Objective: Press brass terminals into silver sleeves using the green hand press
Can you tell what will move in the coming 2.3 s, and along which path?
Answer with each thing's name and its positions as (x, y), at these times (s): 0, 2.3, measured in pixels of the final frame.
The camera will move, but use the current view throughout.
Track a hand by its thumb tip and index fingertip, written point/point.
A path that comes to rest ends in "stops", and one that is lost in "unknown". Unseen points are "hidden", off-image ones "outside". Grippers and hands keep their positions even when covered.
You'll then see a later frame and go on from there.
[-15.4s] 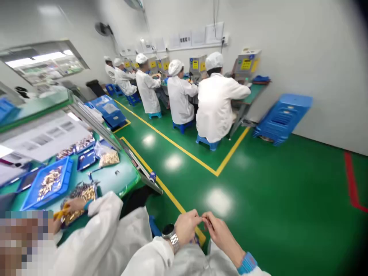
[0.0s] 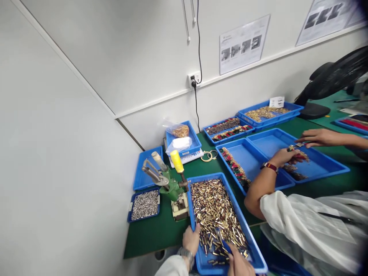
blue tray of brass terminals: (217, 221) (209, 187)
thin white tape roll: (207, 156) (207, 140)

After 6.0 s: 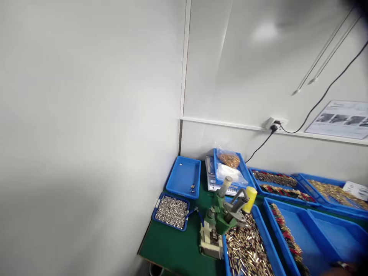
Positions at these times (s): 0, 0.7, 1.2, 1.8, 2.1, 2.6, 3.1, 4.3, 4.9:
thin white tape roll: hidden outside (195, 261) (204, 185) (234, 187) (221, 192) stops

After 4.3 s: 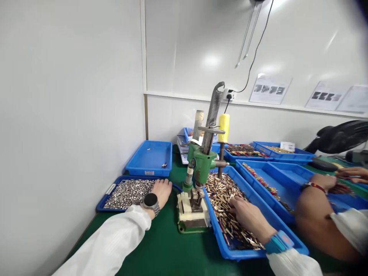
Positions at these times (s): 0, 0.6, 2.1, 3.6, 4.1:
small silver sleeve: hidden (182, 172) (193, 180) (199, 185) (199, 186)
brass terminal: hidden (230, 193) (198, 187) (200, 189) (200, 189)
left hand: (167, 186)/(171, 188) (183, 170)/(181, 173) (192, 180)/(194, 181) (199, 187)/(200, 188) (200, 187)/(200, 188)
right hand: (234, 207)/(233, 210) (231, 192)/(232, 197) (199, 196)/(199, 188) (221, 176)/(214, 171) (221, 102)/(221, 110)

